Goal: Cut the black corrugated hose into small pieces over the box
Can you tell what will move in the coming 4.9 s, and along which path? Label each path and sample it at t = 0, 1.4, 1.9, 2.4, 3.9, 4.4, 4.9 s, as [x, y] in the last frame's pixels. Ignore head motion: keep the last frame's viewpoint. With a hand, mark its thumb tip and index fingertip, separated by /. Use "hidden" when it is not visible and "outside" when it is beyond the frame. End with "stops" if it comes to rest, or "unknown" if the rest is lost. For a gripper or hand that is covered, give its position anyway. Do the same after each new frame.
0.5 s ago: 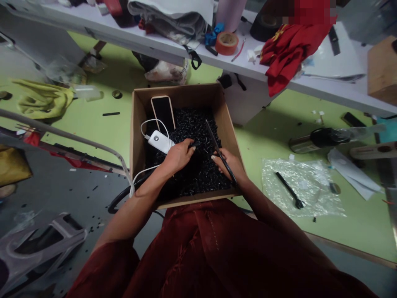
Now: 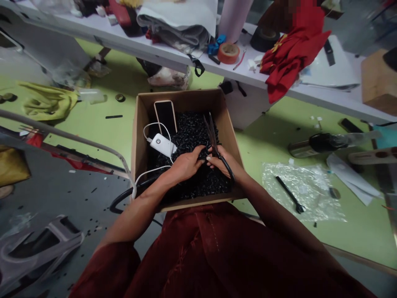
black corrugated hose: [136, 188] [158, 169] [158, 169] [131, 185] [143, 164] [86, 161] [133, 170]
right hand: [207, 159]/[209, 152] [202, 158]/[204, 151] [202, 157]/[203, 151] [205, 156]/[206, 149] [210, 148]/[214, 143] [209, 151]/[213, 145] [206, 152]/[210, 145]

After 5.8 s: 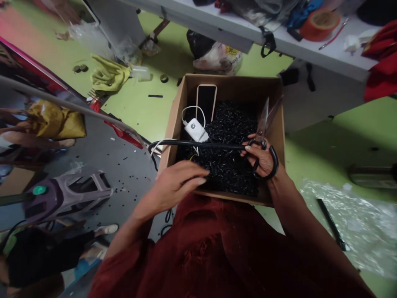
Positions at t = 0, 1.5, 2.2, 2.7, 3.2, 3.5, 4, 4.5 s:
large black-handled scissors: [262, 140] [247, 154] [247, 153] [245, 152] [244, 153] [249, 148] [248, 151] [247, 152]
left hand: [203, 178]/[208, 174] [234, 129]/[236, 128] [239, 134]/[239, 136] [236, 135]/[237, 137] [234, 135]/[233, 138] [228, 137]/[229, 131] [232, 130]/[234, 129] [237, 134]/[239, 134]
right hand: [245, 148]/[251, 138] [235, 160]/[240, 146] [242, 155]/[241, 150] [245, 157]/[242, 154] [244, 157]/[241, 155] [244, 154]/[242, 150] [239, 155]/[246, 141] [236, 155]/[243, 141]

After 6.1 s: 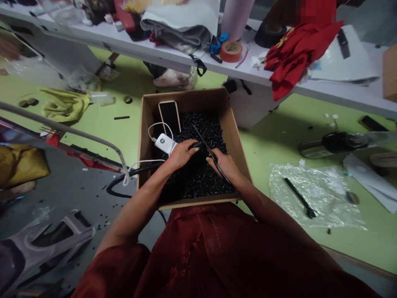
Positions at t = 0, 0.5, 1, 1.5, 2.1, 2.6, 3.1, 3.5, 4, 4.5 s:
left hand: [198, 148]/[200, 143] [192, 153]/[197, 147] [193, 148]/[193, 153] [191, 139]/[193, 138] [196, 143]/[198, 140] [197, 144]/[199, 142] [195, 146]/[198, 145] [193, 149]/[196, 141] [191, 143]/[190, 139] [191, 140]/[194, 140]
right hand: [209, 159]/[209, 155] [209, 156]/[210, 149] [209, 156]/[211, 147] [204, 162]/[208, 150] [204, 163]/[207, 152] [209, 160]/[208, 157] [209, 161]/[209, 159] [209, 158]/[209, 155] [207, 157]/[210, 144] unknown

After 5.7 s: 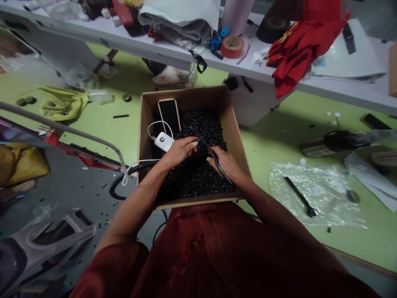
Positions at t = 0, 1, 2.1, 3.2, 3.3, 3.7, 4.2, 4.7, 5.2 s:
large black-handled scissors: [213, 156] [213, 152] [211, 154] [212, 154] [211, 154] [219, 146] [216, 149] [205, 174] [221, 152]
left hand: [198, 143]/[201, 140] [193, 149]/[192, 144] [195, 140]/[197, 139] [196, 144]/[198, 143] [195, 145]/[197, 144] [191, 154]/[193, 153] [196, 158]/[191, 156] [188, 143]/[185, 141] [186, 140]/[184, 139]
right hand: [209, 159]/[207, 154] [208, 156]/[209, 149] [203, 161]/[206, 151] [209, 158]/[209, 159] [208, 158]/[208, 157] [213, 151]/[213, 146] [211, 154]/[212, 150] [205, 179]/[203, 171] [225, 153]/[223, 155]

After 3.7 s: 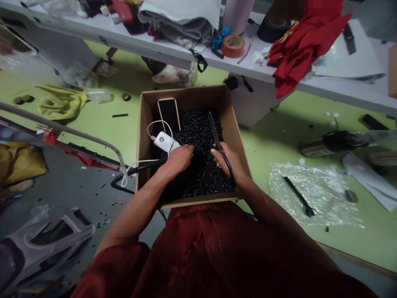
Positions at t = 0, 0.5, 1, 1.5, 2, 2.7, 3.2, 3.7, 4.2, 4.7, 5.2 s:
large black-handled scissors: [219, 146] [216, 149] [205, 173] [221, 152] [221, 166] [225, 135] [219, 130] [195, 139] [187, 140] [204, 135] [207, 135]
black corrugated hose: [144, 166] [146, 163] [142, 158] [141, 158] [141, 157] [142, 158] [144, 158] [147, 158] stops
left hand: [191, 154]/[193, 152] [196, 158]/[191, 156] [188, 142]/[185, 140] [186, 140]/[184, 139] [185, 138]/[184, 133] [183, 141]/[184, 132] [187, 146]/[187, 140] [192, 151]/[192, 145] [195, 153]/[196, 147] [189, 144]/[192, 139] [196, 148]/[195, 142]
right hand: [213, 151]/[213, 146] [211, 154]/[212, 150] [205, 179]/[203, 171] [225, 153]/[223, 155] [225, 169]/[222, 168] [225, 141]/[229, 133] [208, 139]/[211, 132] [199, 148]/[199, 143] [200, 151]/[199, 148] [203, 146]/[203, 138] [199, 143]/[201, 137]

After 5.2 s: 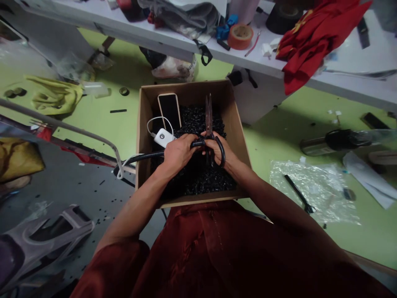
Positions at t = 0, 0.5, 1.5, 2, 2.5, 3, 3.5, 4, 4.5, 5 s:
large black-handled scissors: [210, 132] [211, 132] [212, 155] [212, 155] [212, 155] [214, 155] [214, 154] [213, 155] [214, 155] [220, 149]
left hand: [198, 146]/[197, 140] [197, 145]/[199, 139] [191, 141]/[195, 133] [193, 141]/[197, 135] [194, 142]/[198, 136] [194, 143]/[200, 135] [194, 143]/[201, 136] [195, 143]/[197, 141] [195, 143]/[197, 143] [203, 155]/[201, 149]
right hand: [202, 141]/[203, 135] [203, 141]/[204, 137] [205, 163]/[203, 155] [206, 163]/[203, 156] [206, 163]/[203, 155] [209, 162]/[207, 158] [212, 163]/[210, 159] [213, 164]/[210, 163] [215, 163]/[211, 163] [215, 154]/[214, 149]

